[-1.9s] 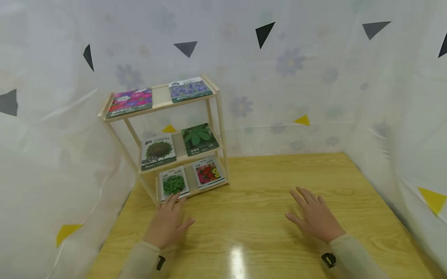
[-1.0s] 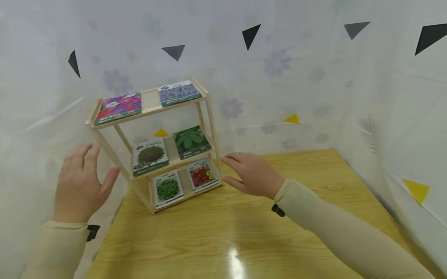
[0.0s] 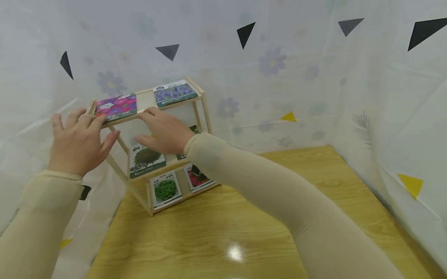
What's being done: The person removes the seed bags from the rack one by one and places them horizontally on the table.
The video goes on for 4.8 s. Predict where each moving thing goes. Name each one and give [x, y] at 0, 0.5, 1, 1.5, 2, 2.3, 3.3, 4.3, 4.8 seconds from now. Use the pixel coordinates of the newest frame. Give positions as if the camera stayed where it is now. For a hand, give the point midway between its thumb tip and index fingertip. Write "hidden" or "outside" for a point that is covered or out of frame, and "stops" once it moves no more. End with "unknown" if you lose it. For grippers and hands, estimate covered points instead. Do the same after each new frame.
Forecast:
pink petunia seed bag: [117, 107] [117, 108] [117, 112] [119, 117] [122, 124] [126, 136] [139, 176] [152, 210] [158, 225]
left hand: [112, 125] [107, 125] [111, 129] [113, 141] [102, 139] [103, 138] [120, 169] [138, 198] [150, 214]
right hand: [137, 127] [127, 126] [133, 124] [141, 124] [151, 133] [155, 146] [163, 185] [169, 210] [176, 215]

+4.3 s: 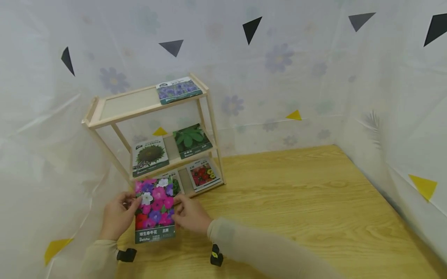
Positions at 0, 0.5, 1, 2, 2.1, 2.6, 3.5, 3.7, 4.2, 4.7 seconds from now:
pink petunia seed bag: [155, 210] [162, 225] [163, 234] [162, 241] [162, 241] [161, 241] [159, 242] stops
left hand: [141, 198] [153, 214] [156, 223] [156, 232] [156, 232] [154, 232] [153, 233] [152, 233] [150, 224] [155, 192]
right hand: [172, 210] [179, 215] [178, 227] [174, 239] [173, 238] [172, 239] [172, 237] [172, 237] [180, 228] [198, 173]

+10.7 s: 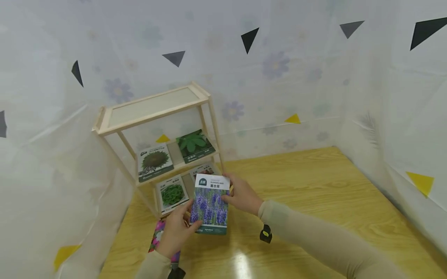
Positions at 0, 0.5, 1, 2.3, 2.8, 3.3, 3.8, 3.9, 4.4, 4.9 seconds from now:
purple lavender seed bag: [210, 204] [210, 219] [211, 228] [207, 235] [203, 237] [200, 239] [199, 240] stops
left hand: [200, 210] [203, 227] [205, 240] [202, 253] [199, 256] [196, 258] stops
right hand: [223, 186] [222, 200] [223, 208] [216, 221] [213, 222] [211, 225] [209, 227] stops

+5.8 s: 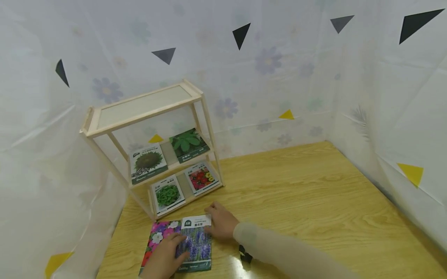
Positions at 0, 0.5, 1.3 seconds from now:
left hand: [191, 247] [163, 201] [153, 175]
right hand: [205, 219] [190, 191] [162, 171]

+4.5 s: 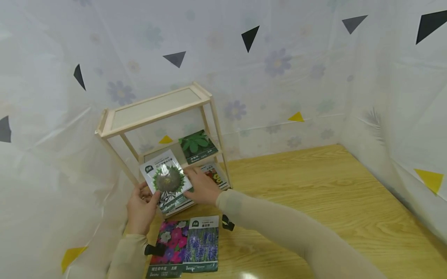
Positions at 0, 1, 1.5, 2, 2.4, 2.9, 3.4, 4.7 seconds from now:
white sunflower seed bag: [168, 181] [181, 188] [204, 196] [214, 200] [221, 197] [228, 201] [231, 206] [233, 231]
left hand: [155, 186] [171, 193] [189, 199] [199, 202] [214, 216] [219, 219] [222, 225] [225, 248]
right hand: [184, 181] [199, 186] [214, 181] [224, 180] [231, 179] [238, 180] [238, 185] [238, 211]

